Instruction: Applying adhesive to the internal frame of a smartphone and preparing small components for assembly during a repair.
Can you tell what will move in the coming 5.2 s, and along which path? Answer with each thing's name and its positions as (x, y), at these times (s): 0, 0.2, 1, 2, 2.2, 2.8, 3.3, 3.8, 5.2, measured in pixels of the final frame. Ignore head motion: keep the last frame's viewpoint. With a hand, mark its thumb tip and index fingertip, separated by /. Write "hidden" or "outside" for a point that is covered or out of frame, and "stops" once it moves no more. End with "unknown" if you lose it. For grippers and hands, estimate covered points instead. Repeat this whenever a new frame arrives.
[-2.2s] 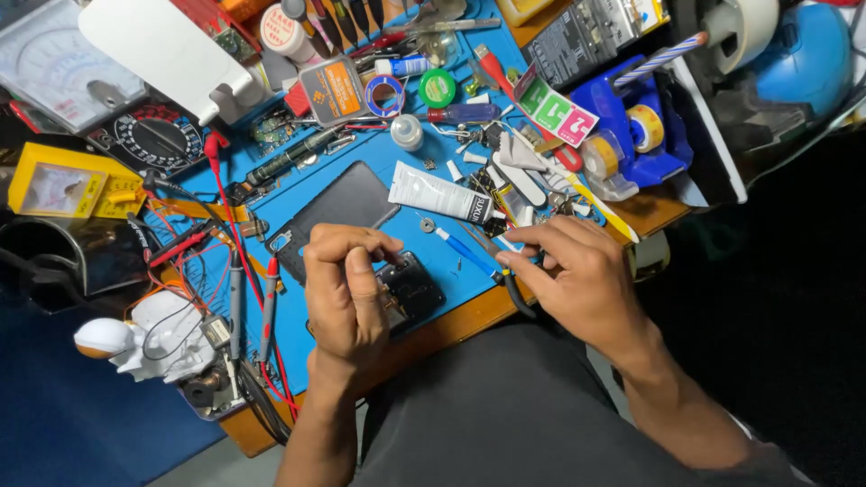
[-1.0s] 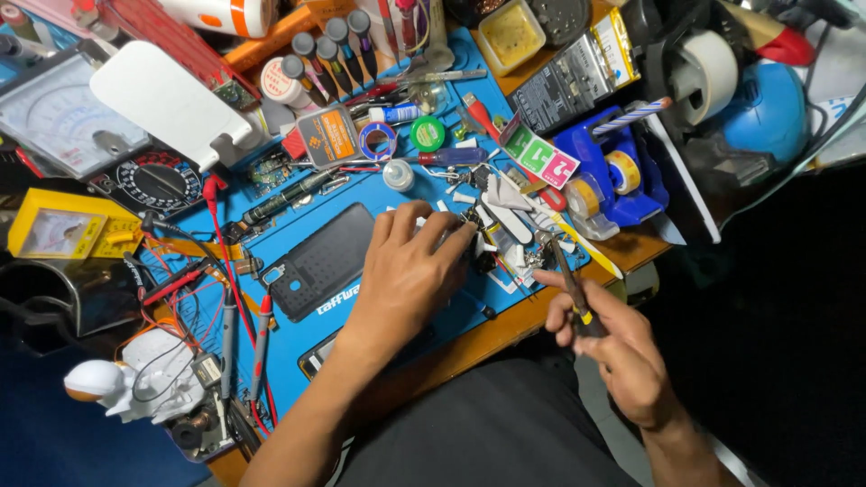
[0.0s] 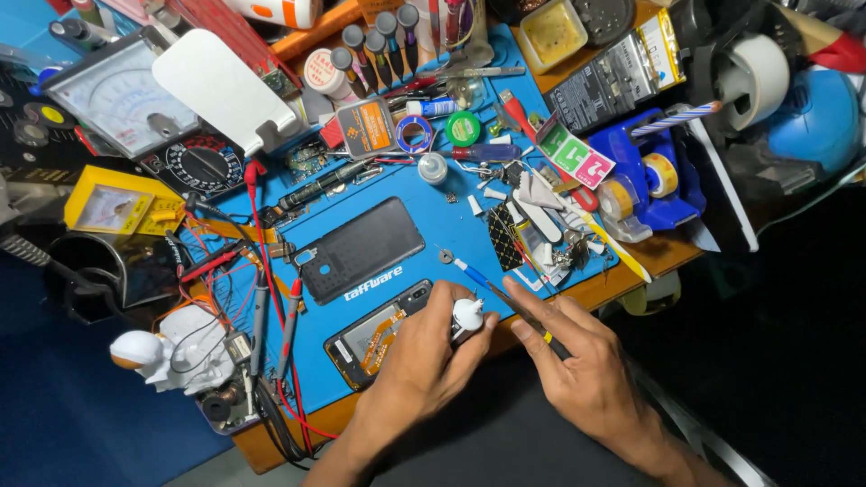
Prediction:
white adhesive tube with black band: (464, 322) (464, 325) (467, 332) (465, 335) (465, 337) (468, 344) (473, 339) (456, 365) (444, 321)
black and yellow needle-nose pliers: (539, 329) (535, 330) (529, 330) (528, 331) (527, 336) (530, 340) (535, 336) (642, 341) (529, 306)
left hand: (495, 326)/(472, 314) (495, 328)/(471, 318) (489, 333)/(475, 324) (485, 335)/(472, 323) (487, 337)/(474, 326) (492, 343)/(479, 334) (495, 344)/(481, 335) (488, 368)/(467, 373) (452, 324)/(448, 308)
right hand: (519, 329)/(510, 280) (516, 333)/(509, 280) (534, 327)/(516, 285) (525, 326)/(511, 287) (530, 324)/(513, 291) (528, 324)/(519, 296) (519, 325)/(547, 349) (609, 323)/(613, 361) (523, 314)/(542, 319)

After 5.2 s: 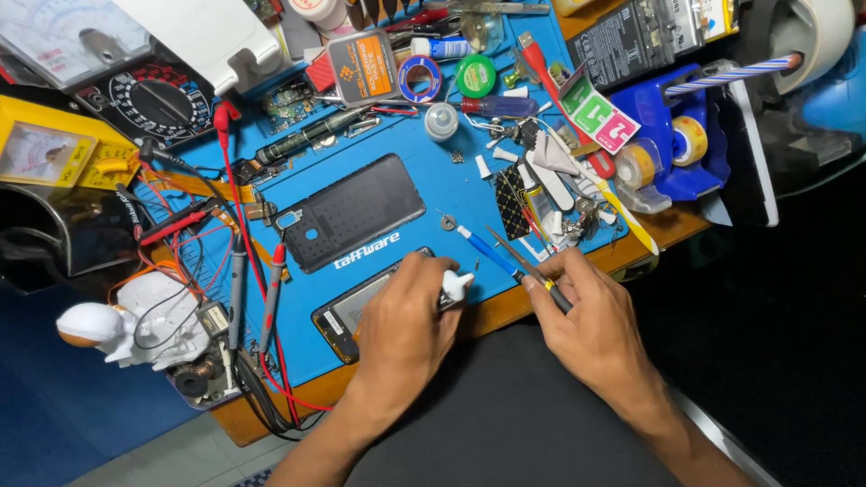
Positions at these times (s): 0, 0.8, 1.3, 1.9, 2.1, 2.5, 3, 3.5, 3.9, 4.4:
white adhesive tube with black band: (448, 291) (472, 280) (473, 279) (447, 267) (448, 266) (467, 267) (465, 263) (482, 274) (481, 278) (497, 278)
black and yellow needle-nose pliers: (537, 276) (548, 268) (544, 270) (544, 282) (545, 279) (542, 280) (567, 263) (561, 252) (542, 244) (591, 264)
left hand: (456, 294)/(452, 277) (467, 277)/(464, 272) (462, 284)/(456, 283) (488, 263)/(486, 258) (500, 254)/(485, 239) (511, 249)/(498, 239) (498, 247)/(485, 238) (514, 259)/(504, 236) (520, 259)/(511, 240) (520, 269)/(516, 249)
right hand: (530, 284)/(549, 289) (541, 280)/(547, 265) (547, 291)/(539, 253) (534, 292)/(544, 281) (536, 290)/(545, 278) (537, 294)/(546, 287) (560, 276)/(554, 248) (528, 252)/(537, 241) (523, 255)/(528, 239) (557, 267)/(569, 253)

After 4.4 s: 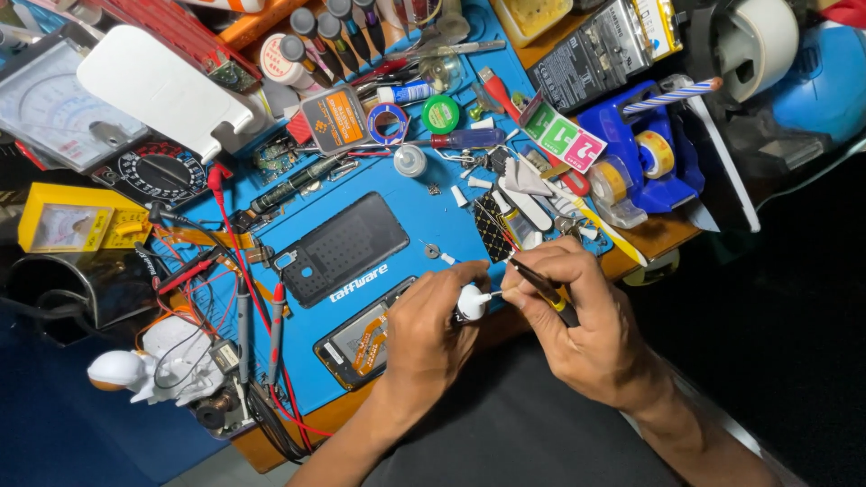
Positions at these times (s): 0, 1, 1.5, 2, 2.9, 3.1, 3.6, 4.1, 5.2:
white adhesive tube with black band: (467, 306) (469, 314) (472, 319) (433, 340) (449, 345) (451, 338) (453, 349) (456, 357) (451, 356)
black and yellow needle-nose pliers: (547, 291) (558, 276) (555, 276) (578, 306) (650, 401) (530, 311) (521, 331) (525, 340) (514, 339)
left hand: (488, 296)/(485, 277) (488, 311)/(477, 302) (496, 317)/(472, 313) (425, 291)/(476, 313) (473, 333)/(477, 331) (492, 336)/(471, 340) (490, 347)/(463, 352) (497, 351)/(463, 365) (492, 350)/(473, 362)
right hand: (517, 294)/(524, 282) (505, 302)/(523, 294) (503, 308)/(526, 295) (651, 425)/(698, 481) (648, 400)/(611, 384) (514, 321)/(498, 285) (507, 342)/(485, 300) (515, 348)/(481, 304) (508, 350)/(463, 309)

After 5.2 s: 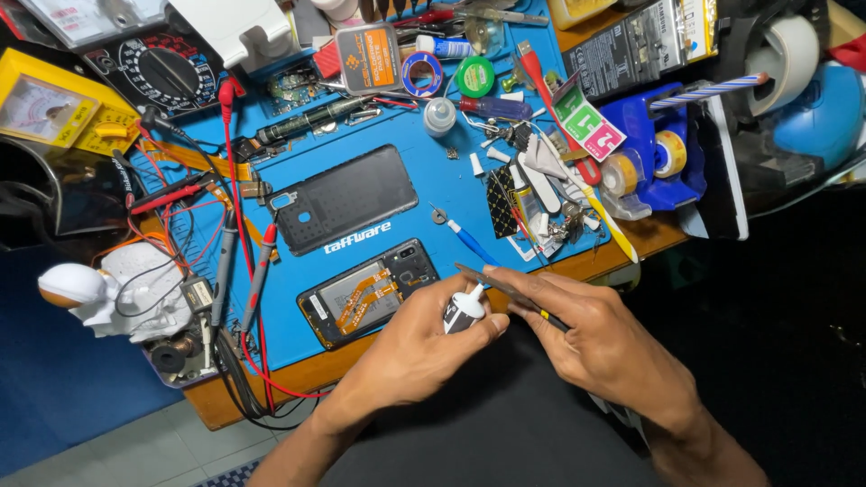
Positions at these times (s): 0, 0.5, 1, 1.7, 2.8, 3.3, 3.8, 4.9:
white adhesive tube with black band: (459, 315) (446, 295) (464, 330) (468, 315) (457, 291) (407, 240) (383, 266) (483, 274)
black and yellow needle-nose pliers: (528, 303) (523, 287) (533, 262) (542, 257) (564, 236) (575, 251) (514, 256) (513, 248)
left hand: (502, 312)/(479, 324) (491, 295)/(466, 305) (508, 371)/(490, 372) (519, 340)/(501, 342) (496, 296)/(490, 282) (404, 242)/(379, 199) (375, 265)/(353, 217) (488, 288)/(467, 247)
right hand: (516, 315)/(483, 266) (511, 295)/(495, 239) (487, 293)/(486, 296) (492, 285)/(494, 276) (544, 253)/(536, 281) (566, 263)/(573, 241) (506, 260)/(514, 240) (513, 301)/(498, 291)

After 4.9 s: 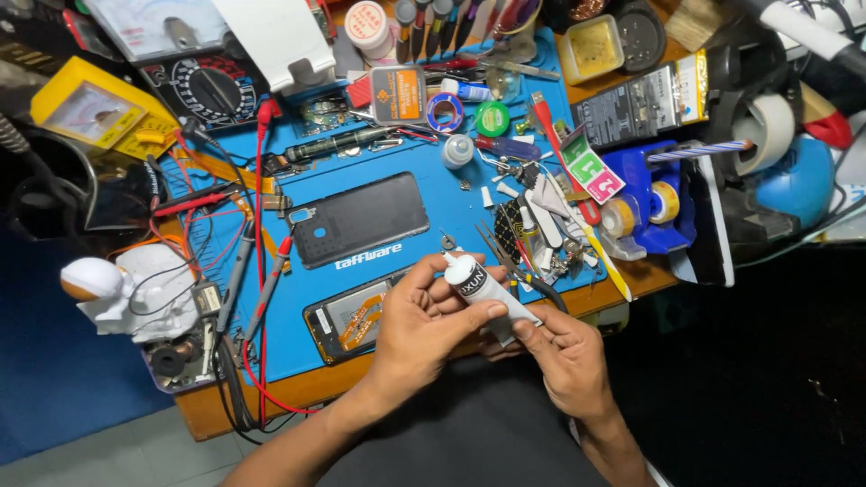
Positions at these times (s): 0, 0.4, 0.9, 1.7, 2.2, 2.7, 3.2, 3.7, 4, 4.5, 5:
left hand: (500, 311)/(480, 271) (499, 307)/(477, 276) (495, 305)/(468, 286) (495, 307)/(474, 287) (493, 306)/(474, 289) (493, 306)/(473, 289) (504, 320)/(490, 291) (502, 320)/(489, 292) (522, 340)/(501, 271) (504, 336)/(517, 256) (507, 335)/(503, 293)
right hand: (519, 327)/(503, 317) (518, 325)/(501, 311) (517, 325)/(498, 313) (515, 326)/(496, 313) (516, 327)/(495, 315) (514, 328)/(495, 315) (512, 338)/(509, 318) (511, 334)/(507, 319) (523, 330)/(518, 304) (501, 325)/(502, 308) (480, 322)/(474, 308)

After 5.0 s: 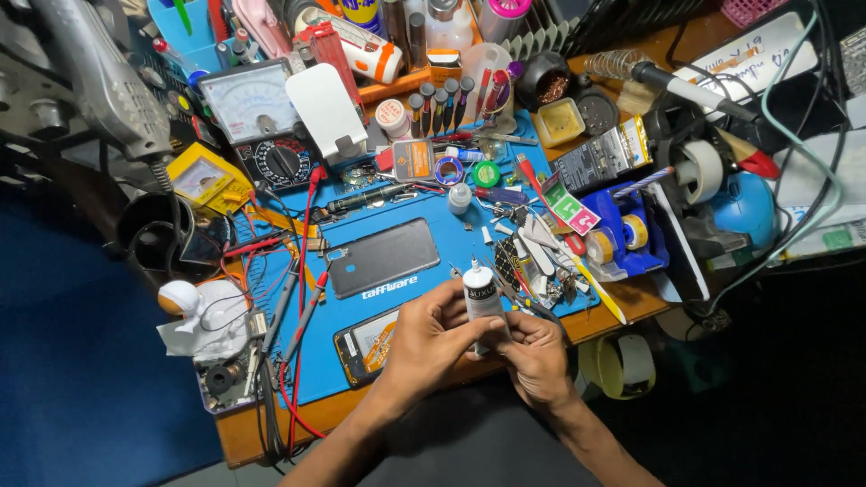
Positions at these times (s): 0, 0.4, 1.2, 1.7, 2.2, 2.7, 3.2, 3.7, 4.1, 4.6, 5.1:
white adhesive tube with black band: (483, 304) (481, 297) (568, 299) (548, 275) (538, 280) (549, 278) (582, 280) (536, 312) (527, 316) stops
opened smartphone with orange flex cables: (380, 344) (380, 344) (380, 344) (380, 344) (399, 330) (403, 331) (429, 288) (416, 260) (414, 248) stops
left hand: (501, 322)/(496, 291) (497, 309)/(492, 283) (368, 330)/(352, 302) (404, 292)/(386, 253) (396, 356)/(382, 304) (391, 351)/(371, 331) (342, 282)/(451, 255) (364, 241)/(437, 219) (364, 236)/(420, 202) (346, 249)/(417, 207) (342, 249)/(413, 207)
right hand: (485, 334)/(480, 325) (481, 328)/(477, 316) (573, 310)/(569, 287) (573, 259)/(544, 258) (553, 264)/(523, 265) (565, 263)/(535, 262) (599, 271)/(572, 260) (538, 314)/(525, 295) (516, 316)/(519, 296) (509, 311)/(513, 294) (510, 313)/(514, 296)

